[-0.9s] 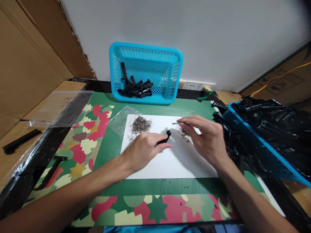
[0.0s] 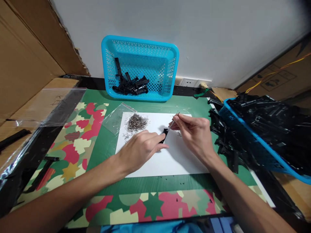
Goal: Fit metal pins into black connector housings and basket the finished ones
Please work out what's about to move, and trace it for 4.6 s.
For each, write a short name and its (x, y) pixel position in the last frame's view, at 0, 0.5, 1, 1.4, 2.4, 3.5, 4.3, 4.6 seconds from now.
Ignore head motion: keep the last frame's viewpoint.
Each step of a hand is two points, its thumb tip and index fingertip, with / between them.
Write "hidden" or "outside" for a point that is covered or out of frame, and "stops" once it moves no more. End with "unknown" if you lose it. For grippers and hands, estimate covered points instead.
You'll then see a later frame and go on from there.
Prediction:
black connector housing: (163, 137) (162, 137) (162, 130) (168, 140) hidden hidden hidden hidden
thin metal poking tool: (173, 122) (173, 122) hidden hidden hidden hidden (165, 146) hidden
left hand: (167, 146)/(166, 139) (167, 144)/(166, 136) (162, 136)/(165, 127) (162, 135)/(164, 130) (164, 142)/(170, 146) (152, 116)/(154, 113) (151, 118)/(152, 121) (154, 119)/(156, 125)
right hand: (175, 118)/(172, 127) (173, 119)/(171, 128) (187, 119)/(178, 125) (176, 139)/(175, 143) (175, 104)/(173, 100) (162, 121)/(157, 121) (162, 144)/(160, 146) (168, 130)/(170, 133)

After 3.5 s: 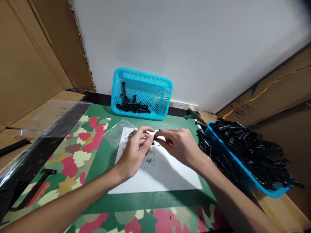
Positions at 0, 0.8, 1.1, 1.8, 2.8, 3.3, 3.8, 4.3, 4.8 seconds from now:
black connector housing: (154, 137) (155, 133) (156, 138) (160, 138) (155, 137) (157, 135) (159, 139) (162, 143) (163, 143)
thin metal poking tool: hidden (161, 161) hidden hidden hidden (173, 153) (168, 163) (164, 168) (166, 168)
left hand: (153, 134)/(154, 131) (151, 135)/(151, 137) (154, 136)/(155, 141) (164, 148)/(165, 151) (154, 151)/(158, 151) (158, 147)/(162, 147) (158, 148)/(159, 138) (158, 147)/(161, 131) (159, 147)/(161, 132)
right hand: (160, 138)/(156, 138) (158, 159)/(156, 161) (165, 146)/(166, 149) (163, 147)/(164, 147) (162, 148)/(161, 154) (165, 147)/(164, 149) (169, 151)/(164, 153) (167, 156)/(161, 155) (169, 154)/(162, 156)

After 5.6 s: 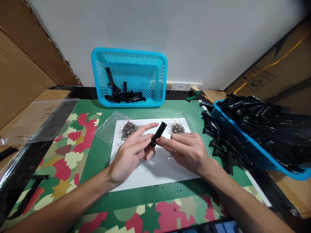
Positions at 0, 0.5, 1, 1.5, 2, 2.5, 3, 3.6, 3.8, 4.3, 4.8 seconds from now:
black connector housing: (158, 133) (165, 134) (163, 136) (159, 143) (159, 143) (158, 144) (157, 145) (156, 146) (156, 145) (149, 124) (142, 122)
thin metal poking tool: (171, 157) (174, 158) (171, 155) (169, 149) (166, 142) (162, 135) (161, 138) (161, 141) (162, 139) hidden hidden
left hand: (151, 135)/(157, 124) (152, 134)/(158, 126) (154, 143)/(157, 137) (155, 147)/(159, 144) (154, 147)/(158, 144) (155, 148)/(158, 144) (153, 149)/(157, 148) (153, 147)/(156, 148) (154, 146)/(157, 144) (145, 129)/(142, 125) (142, 126)/(142, 123)
right hand: (168, 142)/(159, 141) (172, 140)/(162, 141) (169, 142)/(161, 142) (168, 140)/(159, 136) (169, 133)/(163, 131) (164, 128)/(170, 133) (162, 130)/(169, 135) (162, 132)/(171, 139) (165, 129)/(172, 136) (164, 136)/(166, 141) (159, 149)/(156, 153)

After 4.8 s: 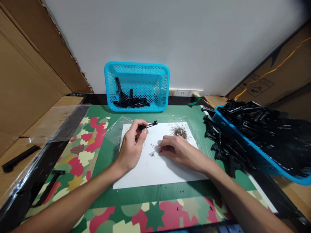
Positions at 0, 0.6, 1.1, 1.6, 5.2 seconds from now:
black connector housing: (147, 126) (152, 129) (156, 132) (159, 132) (156, 131)
left hand: (147, 129)/(147, 126) (151, 132)/(154, 131) (154, 135)/(158, 136) (157, 139)/(162, 138) (155, 136)/(154, 138)
right hand: (162, 151)/(160, 154) (177, 134)/(175, 137) (179, 142)/(176, 144) (176, 134)/(176, 138) (161, 144)/(159, 144)

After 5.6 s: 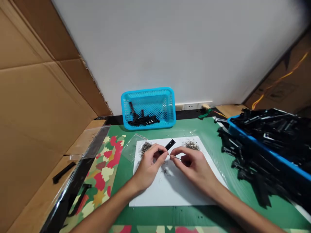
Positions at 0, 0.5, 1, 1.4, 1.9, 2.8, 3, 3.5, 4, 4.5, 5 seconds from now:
black connector housing: (167, 147) (171, 150) (169, 148) (170, 149) (171, 161) (171, 162) (172, 162) (172, 162) (172, 162) (172, 162) (174, 163)
thin metal poking tool: (177, 158) hidden hidden hidden (184, 156) (181, 155) (181, 155) (181, 155) (181, 156) (180, 157) (181, 153)
left hand: (167, 152)/(167, 154) (167, 154)/(168, 161) (167, 154)/(168, 160) (168, 156)/(171, 156) (174, 166)/(173, 165) (171, 161)/(171, 169) (171, 162)/(172, 169) (171, 163)/(173, 170) (171, 162)/(172, 171) stops
right hand: (174, 158)/(171, 160) (176, 161)/(169, 160) (171, 154)/(170, 159) (174, 151)/(175, 154) (183, 158)/(184, 163) (180, 157)/(183, 163) (180, 157)/(184, 163) (180, 157)/(185, 163) (179, 157)/(183, 163) (181, 158)/(184, 163) (185, 144)/(179, 146)

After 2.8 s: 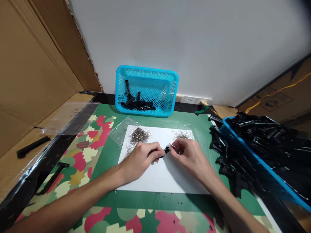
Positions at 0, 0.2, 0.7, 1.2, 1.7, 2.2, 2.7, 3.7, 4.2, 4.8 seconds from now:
thin metal poking tool: (174, 146) (174, 146) (173, 146) (173, 147) (172, 148) (175, 144) (177, 140) (178, 142) (186, 138) hidden
left hand: (164, 151)/(162, 158) (164, 152)/(163, 159) (164, 153)/(164, 160) (164, 152)/(163, 161) (164, 151)/(160, 161) (166, 152)/(161, 161) (165, 153)/(159, 163) (163, 152)/(161, 162) (164, 148)/(162, 156) (161, 149)/(163, 145)
right hand: (172, 148)/(174, 154) (172, 148)/(175, 154) (172, 148)/(176, 154) (171, 147)/(174, 153) (173, 148)/(175, 154) (183, 137)/(176, 137) (177, 134)/(176, 142) (178, 136)/(175, 146) (186, 134)/(181, 143) (175, 162)/(172, 164)

